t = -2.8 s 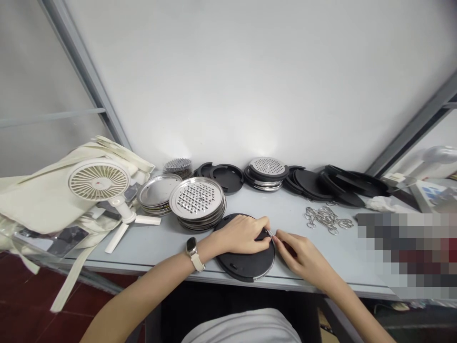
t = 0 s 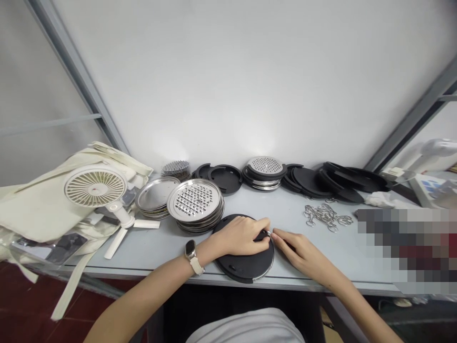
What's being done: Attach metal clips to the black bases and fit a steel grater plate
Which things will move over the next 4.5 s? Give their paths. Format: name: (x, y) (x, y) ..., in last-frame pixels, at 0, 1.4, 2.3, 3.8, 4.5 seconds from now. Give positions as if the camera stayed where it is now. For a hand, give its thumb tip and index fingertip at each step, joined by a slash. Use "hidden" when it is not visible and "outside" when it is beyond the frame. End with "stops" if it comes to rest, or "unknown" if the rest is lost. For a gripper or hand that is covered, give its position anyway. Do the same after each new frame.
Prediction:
right hand: (273, 236)/(279, 251) (274, 239)/(286, 257) (275, 241)/(287, 259) (274, 236)/(277, 253) (274, 237)/(281, 252)

